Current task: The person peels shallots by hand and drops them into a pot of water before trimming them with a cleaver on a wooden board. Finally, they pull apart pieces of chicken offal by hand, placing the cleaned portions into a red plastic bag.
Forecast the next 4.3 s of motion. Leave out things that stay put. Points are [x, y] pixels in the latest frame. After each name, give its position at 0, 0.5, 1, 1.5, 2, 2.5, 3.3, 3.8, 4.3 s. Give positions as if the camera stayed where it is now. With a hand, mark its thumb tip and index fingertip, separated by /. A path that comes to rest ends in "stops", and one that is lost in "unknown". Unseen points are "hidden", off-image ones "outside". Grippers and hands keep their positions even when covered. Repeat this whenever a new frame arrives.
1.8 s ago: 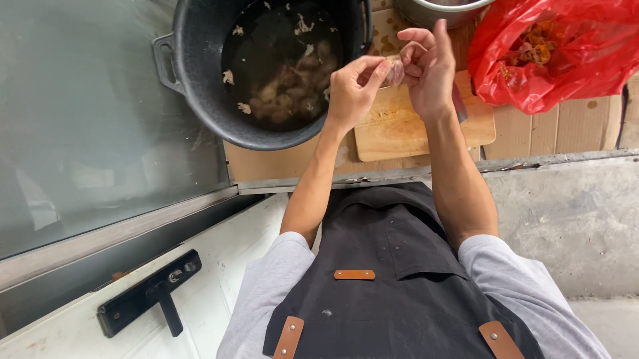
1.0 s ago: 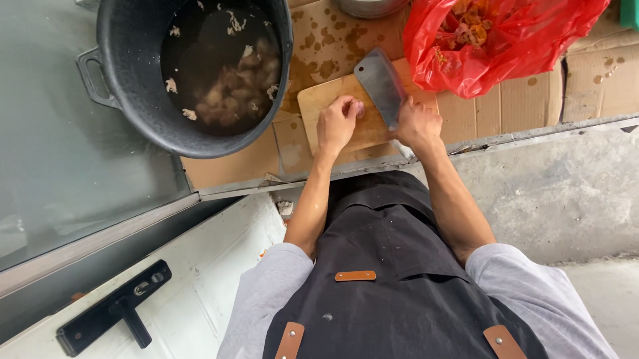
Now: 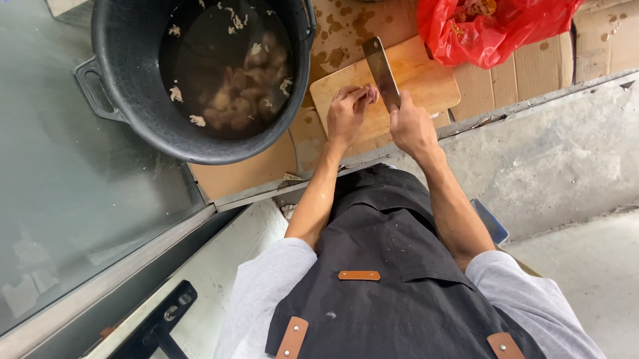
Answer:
steel cleaver with white handle: [384, 80] [379, 88] [377, 95] [369, 74] [374, 90] [376, 79] [393, 86] [393, 95] [387, 79]
left hand: [368, 97]/[368, 87] [371, 96]/[370, 89] [369, 98]/[369, 91] [366, 99]/[368, 92] [365, 99]/[366, 92] [369, 100]/[371, 92] [379, 102]/[383, 94] [374, 96]/[376, 86] [375, 97]/[378, 88]
right hand: [394, 108]/[401, 98] [386, 117]/[396, 110] [383, 126]/[395, 119] [377, 106]/[389, 99] [381, 123]/[393, 116] [381, 108]/[393, 101] [397, 111]/[407, 103] [398, 122]/[409, 108] [393, 106]/[403, 93]

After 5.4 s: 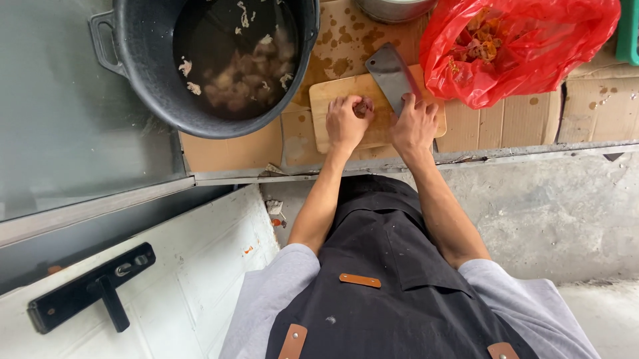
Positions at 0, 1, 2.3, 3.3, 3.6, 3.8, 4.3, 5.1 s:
chicken gizzard: [362, 108] [359, 96] [453, 52] [463, 32] [467, 29] [466, 31] [467, 31] [461, 28]
steel cleaver with white handle: [397, 86] [385, 81] stops
left hand: [369, 110]/[360, 101] [348, 95]/[351, 87] [442, 56]/[446, 43] [444, 32]/[449, 29] [454, 29]/[458, 25] [449, 35]/[452, 31] [463, 28]/[468, 29] [456, 29]/[457, 19]
right hand: [391, 117]/[407, 98] [364, 92]/[361, 93] [462, 51]/[458, 39] [490, 24]/[482, 11] [487, 28]/[482, 18] [487, 29]/[484, 17] [477, 32]/[478, 21] [477, 31]/[470, 27]

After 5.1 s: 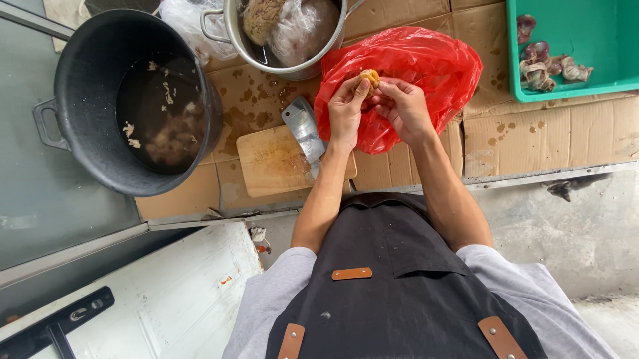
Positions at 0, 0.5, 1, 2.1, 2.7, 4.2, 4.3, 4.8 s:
left hand: [364, 84]/[367, 74] [359, 85]/[367, 80] [372, 96]/[368, 85] [374, 95]/[368, 89] [376, 101]/[371, 96] [373, 101]/[372, 87] [373, 101]/[373, 87] [372, 99]/[370, 93]
right hand: [385, 83]/[380, 79] [383, 85]/[373, 85] [388, 81]/[384, 84] [379, 94]/[378, 90] [383, 97]/[384, 92] [383, 93]/[384, 85] [383, 93]/[382, 86] [381, 96]/[380, 95]

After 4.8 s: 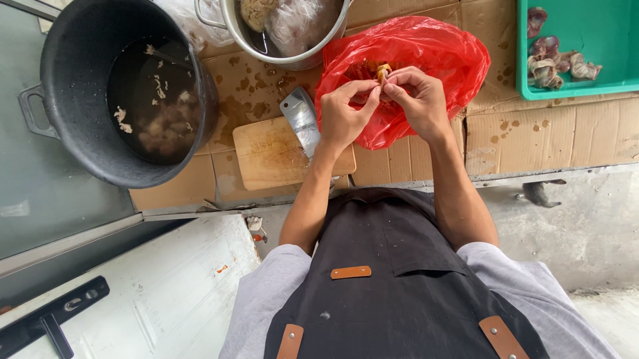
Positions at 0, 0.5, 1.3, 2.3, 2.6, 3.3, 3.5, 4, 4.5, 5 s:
chicken gizzard: [383, 77] [380, 81] [384, 83] [389, 87] [385, 85] [378, 92] [382, 91] [394, 85] [394, 91] [394, 93]
left hand: [378, 89]/[377, 82] [370, 87]/[373, 86] [363, 82]/[372, 81] [372, 83]/[374, 81] [372, 85]/[375, 77] [368, 86]/[362, 85] [361, 83]/[356, 84] [383, 90]/[378, 81] [369, 77]/[374, 78] [353, 78]/[362, 80]
right hand: [387, 86]/[386, 85] [390, 86]/[386, 87] [393, 85]/[392, 86] [402, 85]/[404, 81] [389, 87]/[389, 87] [384, 93]/[379, 93] [393, 92]/[387, 91] [391, 85]/[393, 87] [397, 90]/[392, 89] [401, 93]/[394, 95]

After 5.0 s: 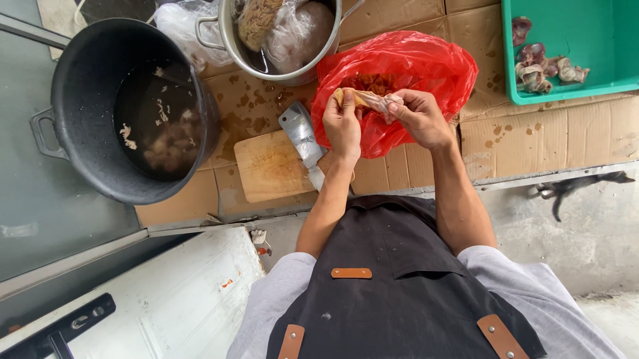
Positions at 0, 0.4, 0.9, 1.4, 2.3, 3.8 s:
chicken gizzard: [386, 104] [384, 102] [398, 96] [386, 100] [406, 89] [456, 76]
left hand: [346, 91]/[355, 93] [347, 92]/[362, 92] [382, 101]/[375, 99] [361, 91]/[360, 92] [352, 91]/[358, 83] [444, 73]/[447, 61]
right hand: [393, 104]/[387, 105] [394, 101]/[392, 101] [389, 99]/[393, 85] [390, 97]/[386, 97] [414, 90]/[412, 85] [475, 79]/[474, 70]

